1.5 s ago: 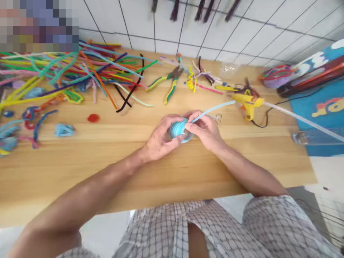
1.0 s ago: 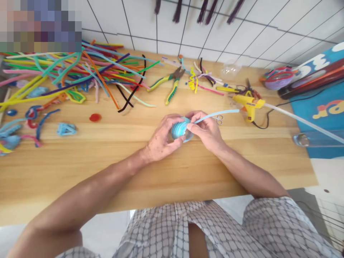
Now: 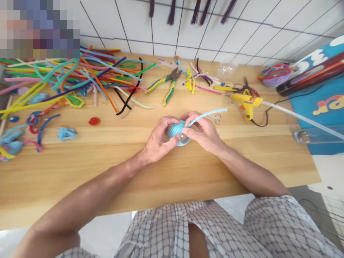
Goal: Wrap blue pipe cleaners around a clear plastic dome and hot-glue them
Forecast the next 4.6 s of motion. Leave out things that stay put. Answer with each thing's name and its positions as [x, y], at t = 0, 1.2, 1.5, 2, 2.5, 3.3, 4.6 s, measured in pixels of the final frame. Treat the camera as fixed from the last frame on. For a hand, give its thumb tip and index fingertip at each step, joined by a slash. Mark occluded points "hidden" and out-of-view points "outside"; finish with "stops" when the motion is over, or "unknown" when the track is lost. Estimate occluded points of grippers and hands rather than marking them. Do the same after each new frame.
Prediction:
clear plastic dome wrapped in blue pipe cleaner: [179, 133] [178, 131] [179, 131] [180, 130] [180, 132] [179, 130] [174, 124]
left hand: [181, 136]/[180, 124] [182, 138]/[183, 122] [181, 137]/[184, 121] [182, 140]/[185, 121] [179, 139]/[186, 119] [177, 134]/[179, 116] [174, 127]/[170, 110]
right hand: [183, 131]/[185, 128] [182, 128]/[186, 127] [182, 128]/[187, 126] [183, 128]/[187, 126] [183, 129]/[186, 128] [185, 121]/[185, 120] [187, 120]/[178, 114]

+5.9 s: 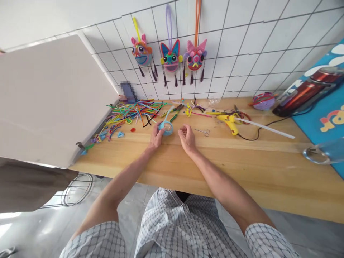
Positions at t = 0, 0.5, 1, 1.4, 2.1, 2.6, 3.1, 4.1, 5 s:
clear plastic dome wrapped in blue pipe cleaner: [166, 128] [172, 130] [172, 133] stops
left hand: [163, 128]/[162, 123] [169, 131]/[169, 124] [171, 134]/[172, 126] [173, 135]/[173, 127] stops
right hand: [179, 131]/[181, 124] [175, 132]/[178, 128] [176, 132]/[180, 129] stops

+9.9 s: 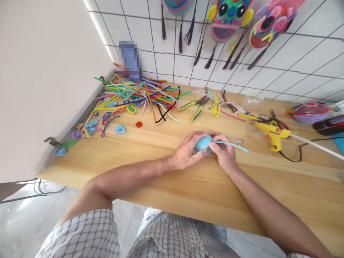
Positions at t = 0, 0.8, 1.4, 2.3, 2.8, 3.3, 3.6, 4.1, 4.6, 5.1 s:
yellow hot glue gun: [275, 133] [275, 133] [270, 126] [231, 140] [233, 141] [236, 141] [237, 141] stops
left hand: [205, 152]/[209, 136] [203, 149]/[204, 135] [201, 144]/[204, 132] [203, 145]/[209, 133] stops
right hand: [208, 142]/[212, 143] [266, 150]/[270, 149] [265, 134]/[268, 133] [225, 144]/[230, 145] [230, 146]/[234, 145] [232, 146]/[235, 143] [233, 147]/[236, 142] [235, 147]/[238, 150] [234, 149]/[238, 149] [234, 149]/[239, 153]

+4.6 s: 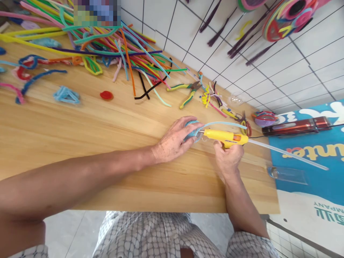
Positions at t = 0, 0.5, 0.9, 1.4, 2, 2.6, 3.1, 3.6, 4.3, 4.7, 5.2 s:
yellow hot glue gun: [227, 138] [227, 137] [227, 138] [227, 138] [226, 138] [231, 136] [252, 138] stops
left hand: [193, 139]/[205, 126] [193, 139]/[204, 126] [193, 139]/[204, 126] [193, 139]/[204, 126] [193, 139]/[204, 126] [194, 139]/[203, 125] [192, 139]/[197, 126] [193, 139]/[198, 126] [193, 142]/[201, 127] stops
right hand: [216, 142]/[219, 143] [216, 143]/[220, 147] [217, 142]/[220, 148] [217, 142]/[219, 146] [217, 143]/[221, 148] [219, 138]/[221, 137] [246, 139]/[248, 138] [237, 149]/[240, 145] [202, 130]/[204, 130] [200, 130]/[202, 131] [199, 130]/[201, 131]

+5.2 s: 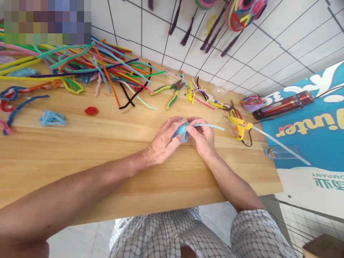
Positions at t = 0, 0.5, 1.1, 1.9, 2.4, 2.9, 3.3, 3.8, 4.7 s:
left hand: [182, 138]/[189, 123] [186, 138]/[189, 122] [185, 138]/[189, 123] [184, 137]/[187, 124] [182, 135]/[183, 123] [179, 132]/[180, 120] stops
right hand: [186, 127]/[189, 127] [185, 127]/[188, 127] [187, 127]/[188, 128] [186, 129]/[189, 129] [191, 125]/[194, 127] [205, 120]/[208, 112] [190, 129]/[185, 126] [193, 129]/[186, 129] [188, 133]/[184, 127]

